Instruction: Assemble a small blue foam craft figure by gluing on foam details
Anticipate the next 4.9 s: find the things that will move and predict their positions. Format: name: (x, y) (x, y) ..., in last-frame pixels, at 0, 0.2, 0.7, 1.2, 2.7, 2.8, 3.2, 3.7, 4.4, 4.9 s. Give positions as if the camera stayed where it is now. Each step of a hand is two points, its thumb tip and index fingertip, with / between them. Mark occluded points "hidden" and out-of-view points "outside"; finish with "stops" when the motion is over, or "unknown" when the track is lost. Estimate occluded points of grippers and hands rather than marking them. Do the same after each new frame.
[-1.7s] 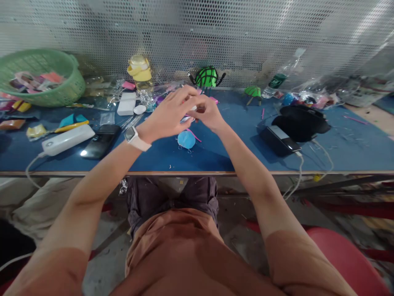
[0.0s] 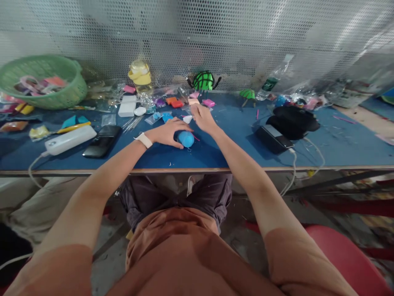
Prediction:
blue foam dome: (186, 139) (186, 136) (176, 110) (178, 111) (178, 112) (175, 108) (181, 113) (181, 111) (179, 110) (179, 108)
white foam disc: hidden hidden hidden hidden (195, 107) (195, 104) (179, 105) stops
left hand: (183, 149)/(192, 133) (185, 145)/(192, 129) (183, 121)/(178, 101) (181, 113)/(179, 102) (177, 108)/(175, 102) (179, 111)/(174, 98) (182, 119)/(185, 106) (179, 114)/(176, 95) (182, 111)/(180, 115) (180, 114)/(179, 110)
right hand: (187, 103)/(193, 116) (188, 104)/(197, 117) (182, 108)/(192, 113) (183, 108)/(197, 111) (180, 112)/(191, 108) (185, 104)/(195, 106) (187, 100)/(191, 105) (185, 105)/(191, 101) (184, 108)/(192, 103) (181, 113)/(194, 106)

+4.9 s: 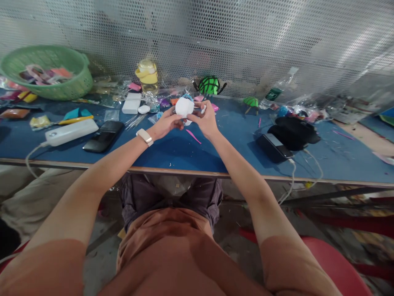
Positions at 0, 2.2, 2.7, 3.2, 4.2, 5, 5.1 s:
white foam disc: (185, 107) (191, 113) (190, 113) (187, 114) (186, 112) (181, 112) (181, 112)
left hand: (184, 116)/(184, 112) (185, 112)/(186, 108) (187, 111)/(186, 109) (185, 109)/(187, 109) (185, 107)/(186, 109) (181, 113)/(182, 109) (182, 115)/(182, 108)
right hand: (186, 115)/(199, 108) (185, 115)/(193, 104) (189, 110)/(198, 109) (193, 102)/(198, 109) (203, 101)/(199, 106) stops

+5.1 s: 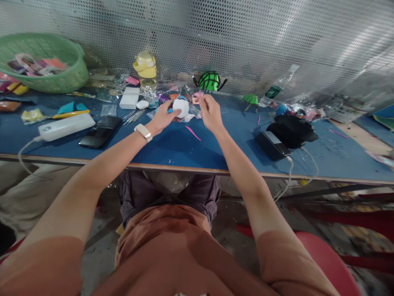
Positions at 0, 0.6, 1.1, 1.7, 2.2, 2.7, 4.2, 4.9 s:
blue foam dome: (180, 106) (182, 110) (182, 115) (181, 131) stops
white foam disc: (180, 108) (183, 110) (184, 115) (181, 130) stops
small white foam piece: (197, 99) (196, 103) (198, 97) (196, 101) (195, 101) (199, 114) (188, 114) (188, 117)
left hand: (181, 111)/(182, 104) (183, 116)/(184, 102) (185, 120)/(187, 111) (184, 130)/(184, 128) (183, 120)/(180, 125) (181, 126)/(185, 124) (174, 131)/(184, 124) (175, 127)/(180, 125)
right hand: (200, 98)/(193, 103) (193, 103)/(193, 103) (197, 99)/(194, 94) (197, 99)/(193, 100) (191, 104)/(193, 110) (185, 111)/(191, 116) (183, 111)/(189, 119) (184, 112)/(189, 119)

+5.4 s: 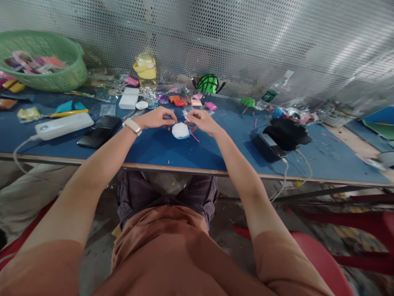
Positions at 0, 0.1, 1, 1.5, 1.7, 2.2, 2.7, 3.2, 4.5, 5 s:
left hand: (177, 124)/(176, 125) (178, 124)/(176, 125) (180, 122)/(176, 125) (184, 114)/(184, 111) (184, 114)/(186, 110) (185, 115)/(184, 110) (184, 112)/(184, 112) stops
right hand: (183, 114)/(187, 120) (182, 114)/(187, 120) (181, 115)/(185, 120) (180, 113)/(184, 111) (182, 110)/(186, 110) (183, 113)/(183, 108) (183, 112)/(186, 111) (182, 115)/(182, 113) (185, 112)/(185, 109) (182, 114)/(184, 110)

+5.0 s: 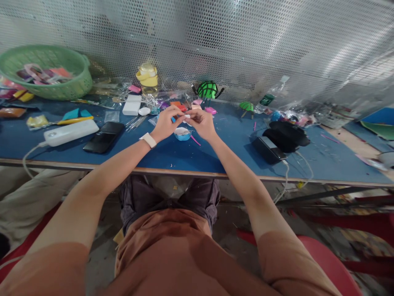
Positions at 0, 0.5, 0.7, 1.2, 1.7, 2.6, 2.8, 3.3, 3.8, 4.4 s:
blue foam dome: (182, 136) (182, 136) (182, 136) (182, 136) (182, 136) (182, 136) (183, 134) (179, 119) stops
white foam disc: (182, 132) (182, 132) (182, 132) (182, 132) (182, 132) (182, 132) (181, 131) (181, 119) stops
left hand: (185, 116)/(184, 119) (187, 119)/(182, 123) (185, 116)/(181, 120) (187, 115)/(181, 120) (189, 118)/(179, 125) (186, 132)/(185, 118) (183, 142)/(187, 120) (178, 130)/(186, 111) (176, 127)/(187, 108) (178, 125)/(187, 106)
right hand: (184, 119)/(185, 116) (187, 115)/(186, 116) (184, 118)/(184, 114) (184, 118)/(185, 116) (184, 117)/(185, 117) (192, 110)/(193, 116) (189, 112)/(193, 116) (193, 111)/(197, 113) (186, 118)/(190, 118) (186, 118)/(192, 116)

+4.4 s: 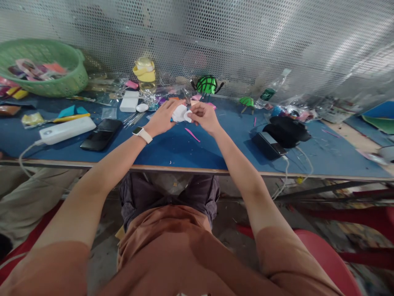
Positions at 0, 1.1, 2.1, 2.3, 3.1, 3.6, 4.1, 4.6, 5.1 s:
small white foam piece: (188, 114) hidden (186, 110) (186, 110) stops
left hand: (177, 121)/(186, 102) (182, 118)/(186, 98) (186, 113)/(182, 107) (187, 114)/(184, 108) (184, 107)/(187, 110) (185, 107)/(186, 111) (185, 109)/(188, 108) (181, 105)/(186, 104) (183, 106)/(186, 107)

